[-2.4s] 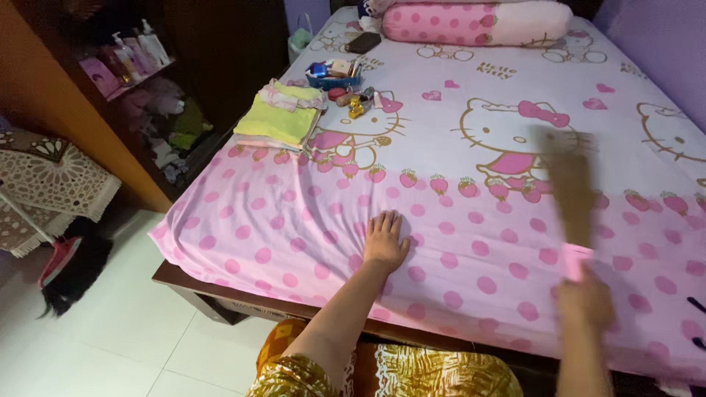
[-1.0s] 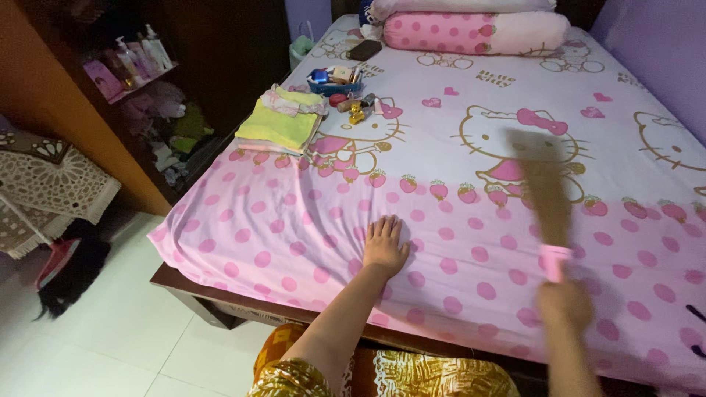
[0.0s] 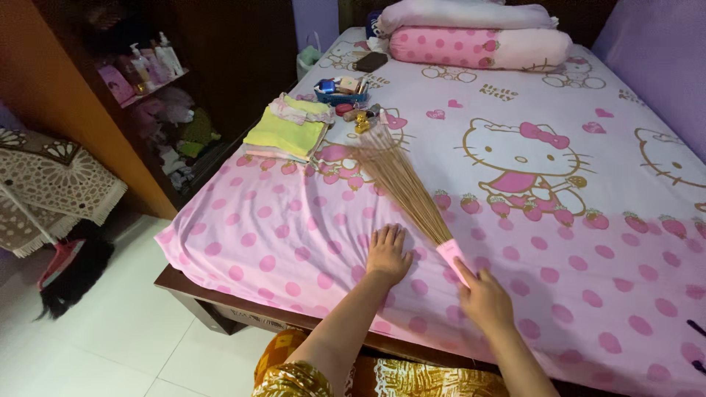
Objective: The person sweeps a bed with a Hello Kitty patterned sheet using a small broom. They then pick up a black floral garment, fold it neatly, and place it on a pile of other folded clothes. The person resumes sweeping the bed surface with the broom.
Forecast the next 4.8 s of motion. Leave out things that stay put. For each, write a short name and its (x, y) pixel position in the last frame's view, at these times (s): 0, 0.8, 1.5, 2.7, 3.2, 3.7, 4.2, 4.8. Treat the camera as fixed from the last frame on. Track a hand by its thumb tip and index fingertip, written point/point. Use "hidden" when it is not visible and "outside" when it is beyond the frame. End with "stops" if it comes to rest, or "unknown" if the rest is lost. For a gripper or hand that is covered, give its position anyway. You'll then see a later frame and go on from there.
small stick broom with pink handle: (417, 207) (610, 198) (573, 232) (678, 246) (466, 200) (654, 238) (508, 185) (675, 240)
right hand: (465, 287)/(461, 258) (574, 281)/(602, 261) (562, 302)/(577, 282) (631, 289)/(640, 290) (504, 276)/(506, 253) (617, 290)/(632, 299) (524, 269)/(531, 253) (629, 286)/(639, 292)

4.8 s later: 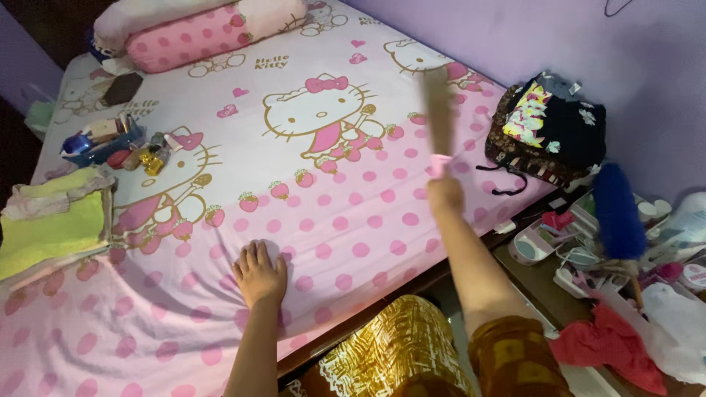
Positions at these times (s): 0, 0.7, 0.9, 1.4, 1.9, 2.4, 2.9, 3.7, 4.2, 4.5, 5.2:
small stick broom with pink handle: (439, 130) (290, 221) (379, 176) (330, 182) (413, 133) (335, 142) (352, 137) (279, 184) (470, 120) (433, 114) (336, 119)
right hand: (434, 178)/(441, 178) (369, 275)/(362, 251) (419, 242)/(423, 224) (378, 245)/(377, 219) (419, 186)/(428, 178) (382, 205)/(380, 184) (389, 183)/(394, 178) (345, 222)/(335, 203) (448, 158)/(457, 156) (431, 166)/(442, 150) (382, 155)/(390, 155)

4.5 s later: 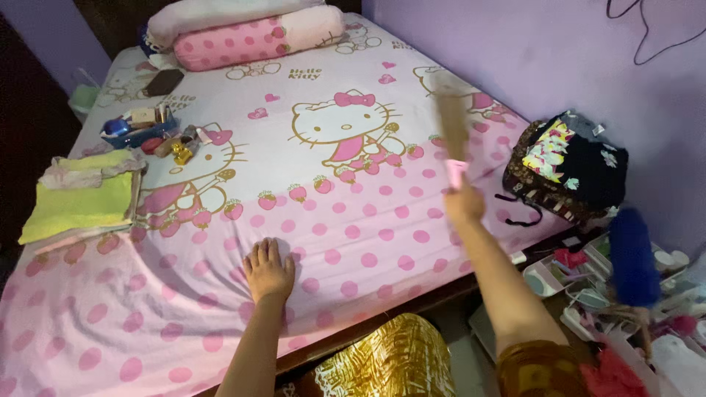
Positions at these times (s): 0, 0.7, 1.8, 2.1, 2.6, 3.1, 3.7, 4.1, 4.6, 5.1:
small stick broom with pink handle: (455, 137) (359, 132) (338, 122) (471, 110) (331, 153) (481, 166) (313, 196) (455, 158) (442, 151) (442, 149)
right hand: (448, 187)/(461, 173) (400, 172)/(408, 172) (373, 164)/(373, 157) (447, 153)/(459, 142) (386, 209)/(378, 189) (468, 223)/(479, 213) (381, 249)/(371, 228) (443, 215)/(452, 199) (439, 216)/(448, 197) (437, 215)/(447, 196)

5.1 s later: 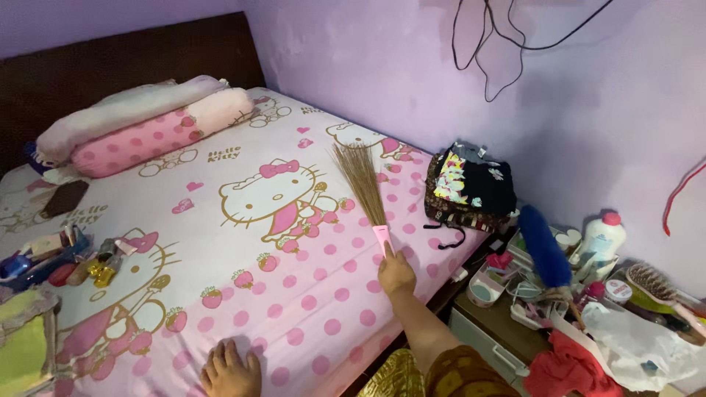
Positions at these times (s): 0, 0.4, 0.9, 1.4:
small stick broom with pink handle: (370, 201) (373, 204) (366, 201) (295, 249)
right hand: (383, 262)/(387, 241) (385, 264)/(389, 244) (380, 263)/(384, 243) (351, 318)/(346, 293)

